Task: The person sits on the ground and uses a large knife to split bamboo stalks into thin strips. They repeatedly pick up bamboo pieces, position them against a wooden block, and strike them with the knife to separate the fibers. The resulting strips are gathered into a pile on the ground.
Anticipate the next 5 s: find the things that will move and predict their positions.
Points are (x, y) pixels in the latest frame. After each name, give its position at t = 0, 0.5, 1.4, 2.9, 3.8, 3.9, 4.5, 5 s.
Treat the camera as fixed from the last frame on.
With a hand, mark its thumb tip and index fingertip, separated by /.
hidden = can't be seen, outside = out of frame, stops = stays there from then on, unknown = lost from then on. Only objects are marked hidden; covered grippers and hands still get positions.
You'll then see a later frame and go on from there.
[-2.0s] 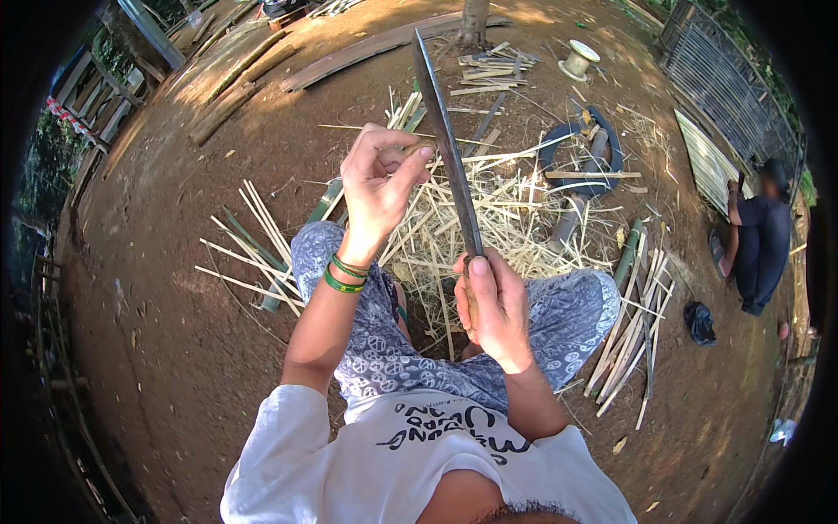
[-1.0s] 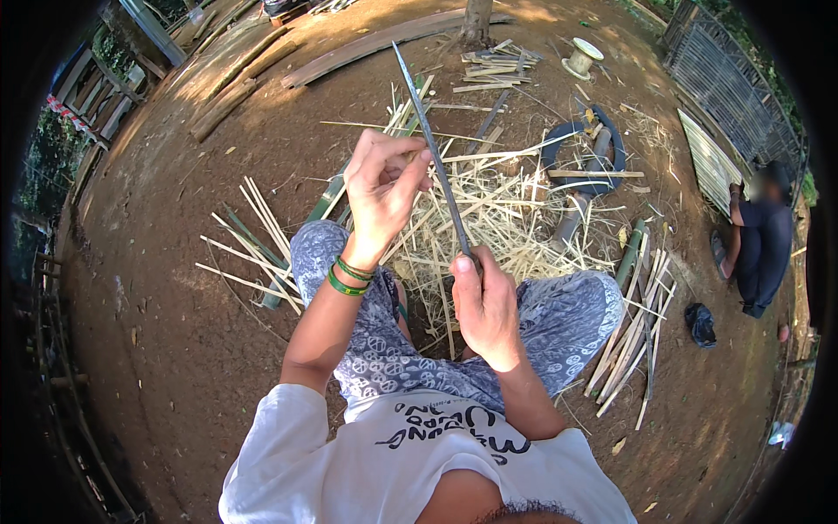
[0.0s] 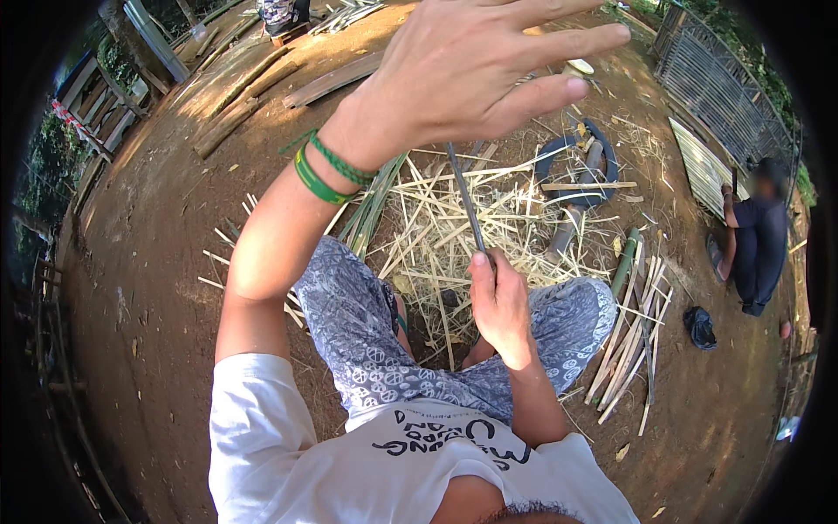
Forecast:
large knife with wooden handle: (463, 194) (424, 160) (410, 152) (408, 155) (422, 173) (419, 174) (487, 161) (453, 158)
long pale bamboo strip: (412, 146) (417, 133) (411, 146) (385, 103) (388, 100) (382, 105) (377, 106) (418, 143)
left hand: (558, 85)/(586, 30) (397, 108)/(391, 93) (385, 143)/(382, 136) (311, 70)/(312, 66) (322, 69)/(323, 63) (312, 76)/(315, 70) (317, 77)/(319, 71) (413, 147)/(417, 133)
right hand: (476, 252)/(476, 264) (440, 209)/(446, 231) (428, 204)/(433, 230) (421, 177)/(425, 195) (434, 188)/(441, 208) (429, 186)/(435, 205) (488, 165)/(485, 187) (477, 228)/(460, 253)

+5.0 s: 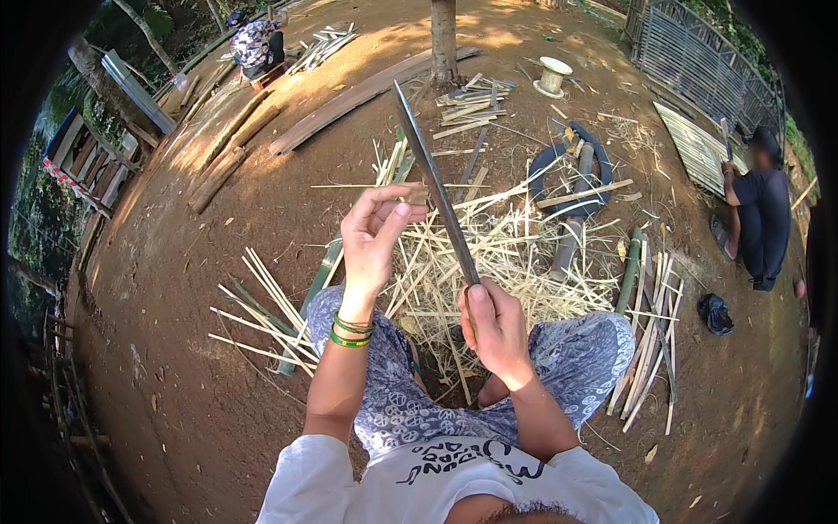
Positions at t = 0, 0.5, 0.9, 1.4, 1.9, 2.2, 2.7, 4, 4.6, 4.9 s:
large knife with wooden handle: (446, 212) (452, 238) (449, 240) (439, 249) (438, 245) (449, 239) (442, 249) (446, 236) (455, 228) (459, 222)
long pale bamboo strip: (409, 200) (426, 239) (427, 240) (419, 240) (420, 241) (428, 235) (422, 240) (426, 230) (418, 217) (407, 182)
left hand: (403, 206)/(406, 190) (429, 245)/(429, 227) (430, 248)/(431, 231) (432, 246)/(431, 228) (429, 243)/(431, 226) (419, 236)/(428, 222) (436, 242)/(435, 225) (426, 230)/(432, 221) (409, 217)/(409, 206) (392, 172)/(387, 166)
right hand: (478, 284)/(465, 308) (476, 314)/(470, 336) (474, 314)/(468, 336) (468, 318)/(479, 322) (472, 313)/(479, 321) (478, 305)/(474, 326) (473, 316)/(488, 315) (479, 300)/(483, 319) (480, 297)/(482, 311) (481, 293)/(481, 308)

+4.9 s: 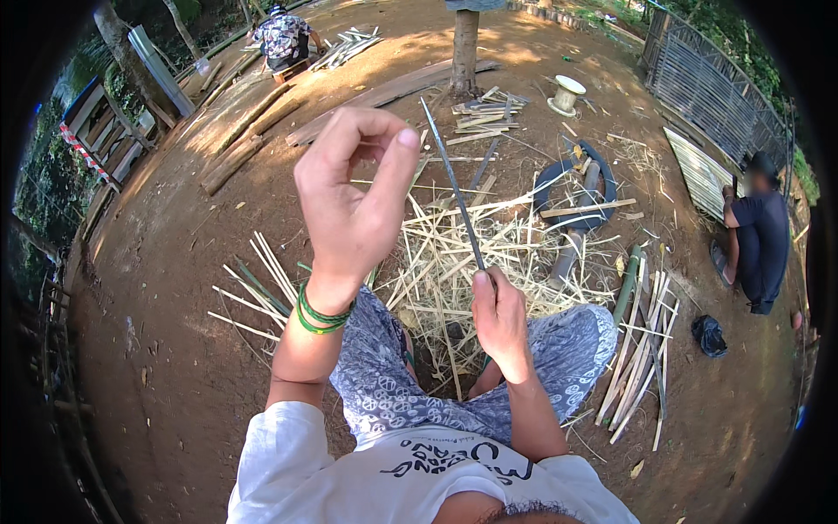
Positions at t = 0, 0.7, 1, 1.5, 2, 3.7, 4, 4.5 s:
large knife with wooden handle: (462, 210) (469, 196) (464, 201) (461, 202) (458, 202) (444, 201) (467, 171) (472, 163)
long pale bamboo strip: (422, 155) (447, 196) (448, 199) (446, 200) (444, 200) (433, 177) (456, 177) (468, 170)
left hand: (410, 145)/(406, 140) (449, 201)/(450, 195) (449, 203)/(451, 198) (446, 205)/(450, 198) (440, 198)/(446, 194) (496, 113)/(514, 79) (533, 9)/outside (547, 28)/outside
right hand: (478, 275)/(477, 292) (490, 264)/(481, 293) (484, 264)/(478, 293) (482, 266)/(478, 291) (478, 264)/(479, 289) (464, 240)/(469, 263) (483, 214)/(483, 242) (488, 209)/(487, 238)

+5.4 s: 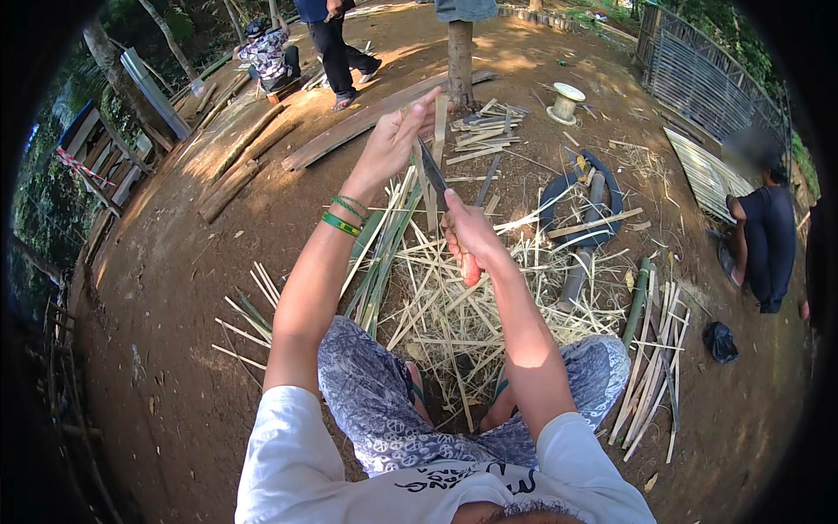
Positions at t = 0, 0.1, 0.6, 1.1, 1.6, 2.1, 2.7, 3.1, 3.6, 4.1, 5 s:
large knife with wooden handle: (439, 186) (438, 188) (441, 222) (437, 220) (440, 236) (464, 246) (549, 239) hidden hidden hidden hidden
long pale bamboo strip: (433, 164) (431, 161) (446, 156) (426, 143) (417, 161) (291, 196) (360, 275) (360, 275) (362, 275) (378, 263) (366, 276)
bunch of pale and green bamboo strips: (251, 318) (251, 318) (251, 318) (251, 318) (251, 318) (251, 318) (251, 318) (251, 318) (251, 318) (251, 318) (278, 355)
left hand: (426, 106)/(444, 93) (433, 102)/(449, 92) (436, 80)/(456, 71) (410, 54)/(435, 57) (393, 41)/(417, 54) (148, 219)/(172, 201) (366, 393)/(362, 391) (330, 401)/(329, 405) (326, 338)/(312, 324) (354, 327)/(347, 327) (309, 376)/(288, 384)
right hand: (450, 195)/(445, 232) (446, 197)/(448, 226) (446, 220)/(451, 245) (435, 219)/(442, 243) (438, 237)/(447, 257) (482, 256)/(504, 261) (561, 255)/(577, 259) (589, 330)/(595, 333) (632, 317)/(639, 322) (669, 253)/(679, 254) (670, 249)/(679, 244)

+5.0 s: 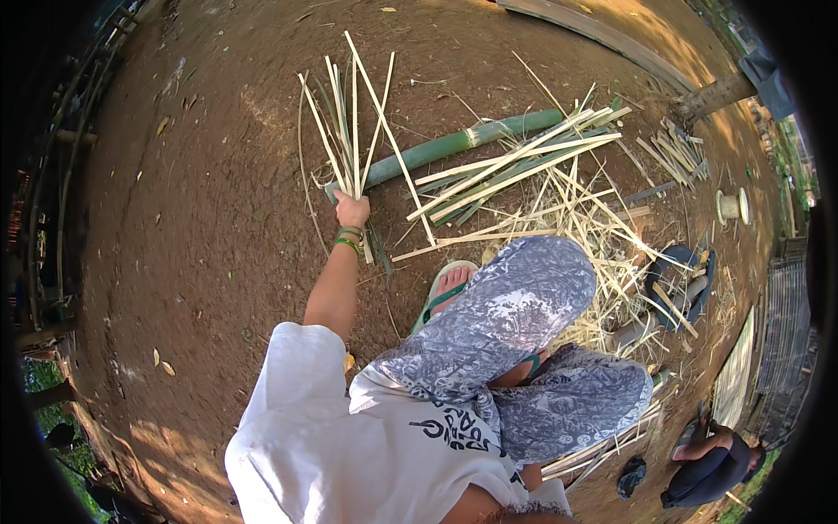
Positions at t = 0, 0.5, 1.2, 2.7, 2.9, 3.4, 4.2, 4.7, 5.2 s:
bunch of pale and green bamboo strips: (343, 151) (348, 159) (362, 157) (359, 138) stops
thin green bamboo sliver: (305, 177) (305, 177) (305, 177) (276, 158) (285, 141) (279, 150) (296, 150) hidden hidden
left hand: (362, 196)/(331, 188) (371, 201)/(362, 198) (405, 177)/(355, 180) (286, 223)/(263, 205) (276, 219)/(248, 205) (272, 222)/(254, 215) (311, 205)/(308, 199) (418, 184)/(411, 170) (451, 195)/(455, 188)
right hand: (720, 426)/(725, 430) (721, 426)/(726, 428) (717, 427)/(725, 427) (718, 401)/(730, 391) (720, 399)/(734, 388) (726, 403)/(741, 390) (730, 420)/(739, 410) (727, 422)/(731, 414) (735, 413)/(744, 407)

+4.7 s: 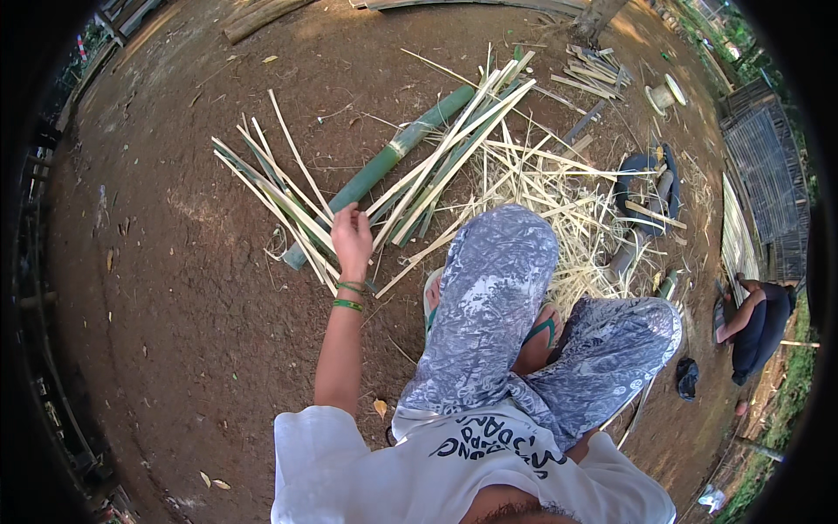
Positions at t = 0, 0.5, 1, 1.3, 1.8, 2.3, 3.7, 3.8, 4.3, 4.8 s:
large knife with wooden handle: hidden hidden hidden hidden (723, 343) (691, 323) (671, 332) (673, 329) (682, 326) (683, 322)
narrow bamboo slat: hidden (449, 151) (458, 134) (584, 138) (738, 224) (742, 213) (660, 305) (665, 296) (667, 303) (659, 305)
left hand: (363, 217)/(351, 207) (398, 213)/(398, 204) (422, 145)/(442, 121) (583, 147)/(582, 127) unknown
right hand: (753, 295)/(753, 285) (757, 284)/(762, 274) (630, 345)/(629, 352) (623, 332)/(615, 343) (688, 367)/(675, 365) (666, 374)/(643, 362) (668, 387)/(644, 344) (673, 385)/(645, 338) (685, 379)/(652, 334) (687, 373)/(642, 343)

